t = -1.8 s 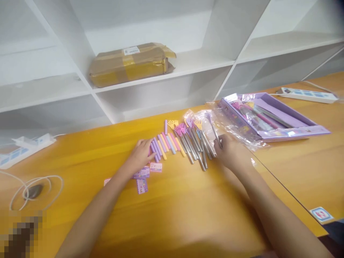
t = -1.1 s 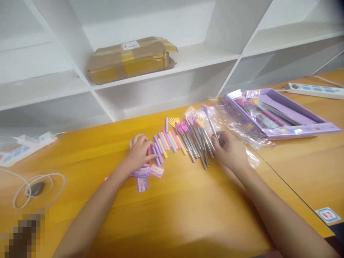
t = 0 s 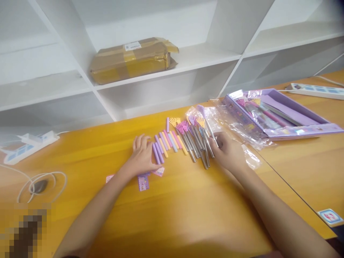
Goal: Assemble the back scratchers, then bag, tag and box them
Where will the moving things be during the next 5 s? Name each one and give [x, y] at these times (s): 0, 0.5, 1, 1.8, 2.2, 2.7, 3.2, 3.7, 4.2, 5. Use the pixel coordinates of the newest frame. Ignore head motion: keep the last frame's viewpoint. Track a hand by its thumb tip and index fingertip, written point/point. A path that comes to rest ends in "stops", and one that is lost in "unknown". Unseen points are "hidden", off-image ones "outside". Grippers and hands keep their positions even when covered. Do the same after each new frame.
metal back scratcher with purple claw: [207, 125] [194, 133] [199, 140] [205, 172] [201, 176] [200, 176] [203, 185] [195, 172] [191, 166] [185, 175]
purple handle sleeve: [156, 154] [177, 176] [189, 194] [159, 185] [162, 191] [160, 188] [161, 192] [156, 187] [154, 184] [154, 188]
left hand: [162, 167]/[156, 145] [178, 177]/[170, 167] [179, 199]/[179, 196] [156, 190]/[161, 184] [158, 196]/[163, 192] [156, 193]/[162, 190] [156, 196]/[160, 191] [153, 191]/[158, 186] [151, 189]/[157, 181] [152, 192]/[158, 185]
right hand: [209, 139]/[212, 139] [195, 149]/[198, 151] [187, 158]/[191, 159] [186, 168]/[185, 174] [183, 173]/[183, 181] [185, 172]/[186, 181] [185, 177]/[184, 189] [192, 175]/[183, 171] [207, 148]/[201, 154] [200, 160]/[201, 169]

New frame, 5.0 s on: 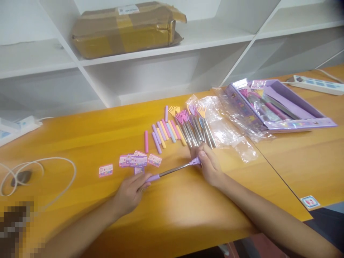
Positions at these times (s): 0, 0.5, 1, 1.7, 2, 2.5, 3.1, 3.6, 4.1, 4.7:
metal back scratcher with purple claw: [184, 166] [182, 165] [178, 171] [176, 178] [165, 202] [173, 180] [172, 182] [170, 185] [169, 187] [167, 188]
purple handle sleeve: [150, 179] [150, 178] [148, 183] [144, 194] [134, 226] [143, 198] [142, 195] [142, 195] [144, 197] [147, 195]
left hand: [148, 183]/[154, 176] [149, 181]/[156, 174] [143, 181]/[151, 181] [137, 181]/[148, 190] [137, 188]/[147, 197] [128, 181]/[140, 192] [128, 181]/[135, 193] [128, 183]/[136, 193] [132, 190]/[141, 197] [136, 189]/[144, 197]
right hand: [201, 152]/[200, 161] [194, 152]/[195, 162] [183, 158]/[187, 167] [184, 160]/[188, 170] [171, 180]/[176, 188] [183, 160]/[187, 170] [182, 162]/[187, 173] [180, 166]/[183, 178] [177, 169]/[181, 180] [174, 171]/[179, 183]

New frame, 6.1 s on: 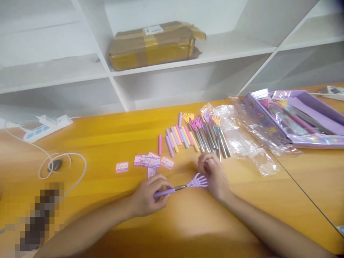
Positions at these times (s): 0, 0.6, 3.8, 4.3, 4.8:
metal back scratcher with purple claw: [187, 186] [165, 134] [201, 109] [199, 107] [182, 133]
purple handle sleeve: [164, 192] [144, 139] [23, 126] [35, 124] [100, 142]
left hand: [168, 195]/[173, 189] [144, 144]/[149, 141] [52, 121]/[35, 125] [62, 123]/[47, 123] [104, 141]/[90, 132]
right hand: [207, 158]/[203, 164] [186, 136]/[184, 121] unknown

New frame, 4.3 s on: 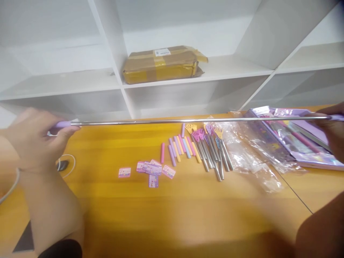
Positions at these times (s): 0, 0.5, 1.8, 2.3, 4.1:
metal back scratcher with purple claw: [202, 120] [185, 143] [180, 163] [175, 123] [204, 131]
purple handle sleeve: [59, 126] [110, 145] [148, 159] [97, 124] [131, 139]
left hand: [81, 126]/[68, 126] [114, 145]/[102, 136] [169, 162]/[169, 163] [113, 125]/[109, 122] [138, 140]/[131, 137]

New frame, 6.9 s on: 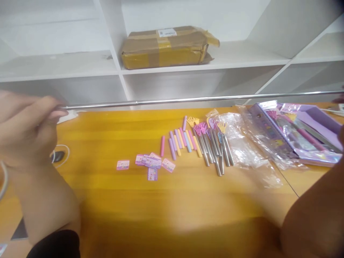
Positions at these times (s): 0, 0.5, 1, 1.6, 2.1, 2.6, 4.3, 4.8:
metal back scratcher with purple claw: hidden hidden [185, 142] [179, 161] [204, 197] [203, 194] [179, 159] [179, 155]
purple handle sleeve: hidden hidden hidden hidden [179, 196] [180, 193] [173, 187] [172, 189]
clear plastic bag: hidden hidden hidden hidden [264, 139] [261, 141] [150, 134] [138, 159]

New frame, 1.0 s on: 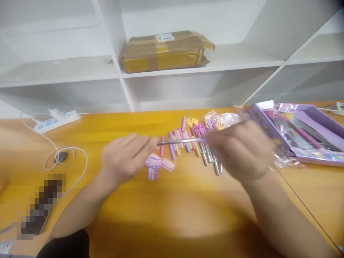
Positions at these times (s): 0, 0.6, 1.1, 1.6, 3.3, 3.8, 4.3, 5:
metal back scratcher with purple claw: [182, 141] [178, 161] [203, 195] [201, 192] [178, 158] [178, 155] [199, 162] [179, 167]
purple handle sleeve: hidden hidden [179, 194] [179, 192] [172, 185] [171, 187] [180, 181] [157, 166]
clear plastic bag: hidden hidden [261, 139] [258, 141] [150, 135] [138, 159] [163, 176] [153, 169]
left hand: [153, 146]/[159, 143] [164, 162]/[165, 166] [188, 200]/[189, 198] [189, 196]/[189, 197] [172, 179]/[183, 162] [177, 174]/[178, 174] [184, 190]/[191, 180] [175, 169]/[174, 162]
right hand: [212, 141]/[207, 144] [183, 162]/[183, 162] [251, 139]/[271, 136] [265, 143]/[268, 146] [191, 182]/[188, 182] [194, 172]/[186, 167] [203, 161]/[195, 168] [196, 169]/[194, 172]

